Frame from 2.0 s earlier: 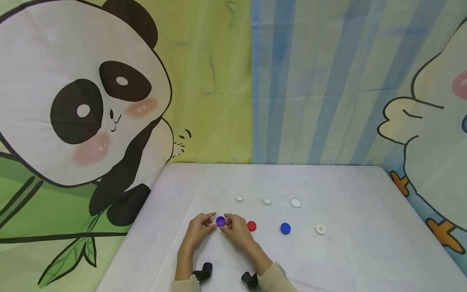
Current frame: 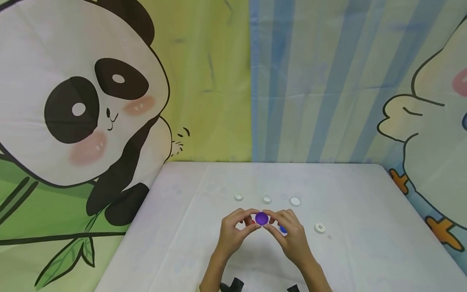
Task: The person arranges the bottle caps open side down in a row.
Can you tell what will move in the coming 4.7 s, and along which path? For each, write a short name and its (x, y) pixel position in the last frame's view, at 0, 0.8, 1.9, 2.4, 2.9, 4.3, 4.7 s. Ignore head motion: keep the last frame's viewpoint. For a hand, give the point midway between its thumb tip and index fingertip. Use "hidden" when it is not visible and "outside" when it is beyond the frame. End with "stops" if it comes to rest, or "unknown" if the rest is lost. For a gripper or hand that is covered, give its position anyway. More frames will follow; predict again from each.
purple bottle cap: (262, 218) (265, 224) (266, 222) (268, 225) hidden (244, 215) (227, 208)
left hand: (257, 221) (259, 223) (261, 225) (263, 228) (264, 226) (238, 217) (221, 211)

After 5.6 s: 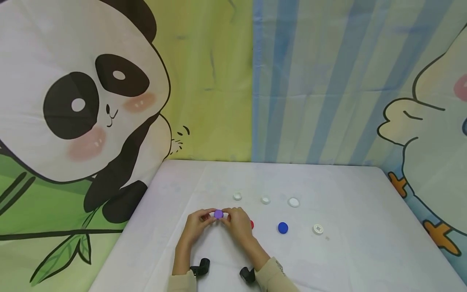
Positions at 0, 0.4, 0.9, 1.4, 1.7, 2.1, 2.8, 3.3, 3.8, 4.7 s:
white bottle cap with blue printed top: (237, 196) (237, 196) (237, 196) (237, 196) (237, 196) (238, 197) (240, 196) (248, 193) (256, 203) (260, 217)
left hand: (213, 216) (214, 220) (213, 213) (229, 191) (234, 195) (234, 198) (236, 197) (244, 194) (251, 204) (255, 219)
right hand: (218, 216) (219, 221) (228, 211) (242, 194) (241, 195) (239, 198) (241, 198) (249, 194) (257, 205) (261, 220)

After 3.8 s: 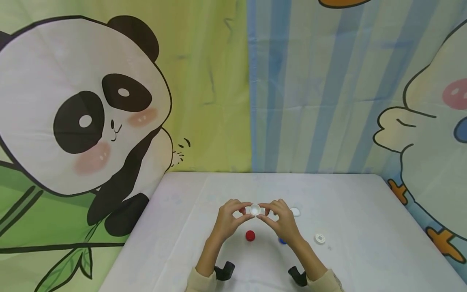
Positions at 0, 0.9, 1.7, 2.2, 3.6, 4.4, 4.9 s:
white bottle cap with blue printed top: (255, 210) (260, 224) (258, 228) (259, 230) (263, 228) stops
left hand: (251, 212) (255, 227) (252, 227) (253, 229) (257, 230) stops
right hand: (257, 213) (262, 228) (260, 231) (260, 232) (264, 231) stops

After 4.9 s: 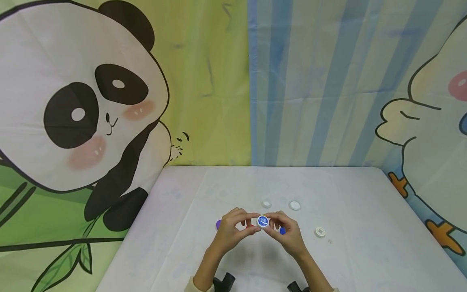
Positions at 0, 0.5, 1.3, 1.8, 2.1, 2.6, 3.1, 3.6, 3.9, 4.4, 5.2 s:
white bottle cap with blue printed top: (263, 221) (259, 217) (246, 196) (242, 203) stops
left hand: (258, 225) (255, 220) (241, 198) (239, 204) (239, 205) (239, 205) (246, 200) (263, 199) (263, 203) (264, 205) (267, 200)
right hand: (263, 224) (260, 219) (245, 198) (242, 206) (243, 206) (243, 206) (254, 196) (270, 199) (270, 203) (269, 206) (273, 201)

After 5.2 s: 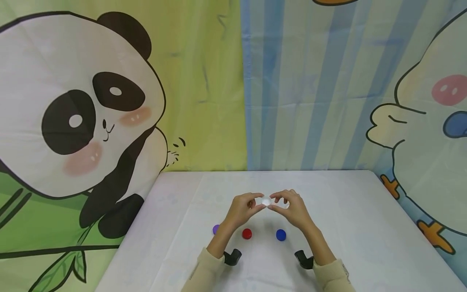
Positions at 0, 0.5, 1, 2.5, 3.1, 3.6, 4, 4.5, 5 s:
small plain white bottle cap: (266, 201) (266, 208) (267, 213) (266, 214) (269, 218) (270, 220) (269, 219) (269, 204) (265, 205)
left hand: (263, 202) (262, 210) (263, 215) (261, 218) (265, 221) (265, 221) (264, 221) (265, 207) (262, 207)
right hand: (268, 204) (268, 211) (269, 217) (271, 219) (271, 222) (271, 223) (271, 222) (271, 208) (266, 209)

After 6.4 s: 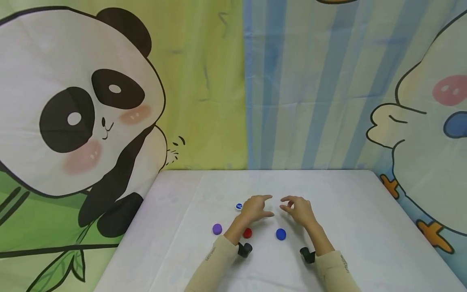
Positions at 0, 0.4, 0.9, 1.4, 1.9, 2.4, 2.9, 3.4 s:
left hand: (271, 208) (284, 208) (286, 209) (287, 209) (288, 200) (287, 204) (281, 214) (281, 218)
right hand: (280, 206) (296, 205) (294, 208) (293, 209) (294, 201) (294, 205) (288, 216) (288, 219)

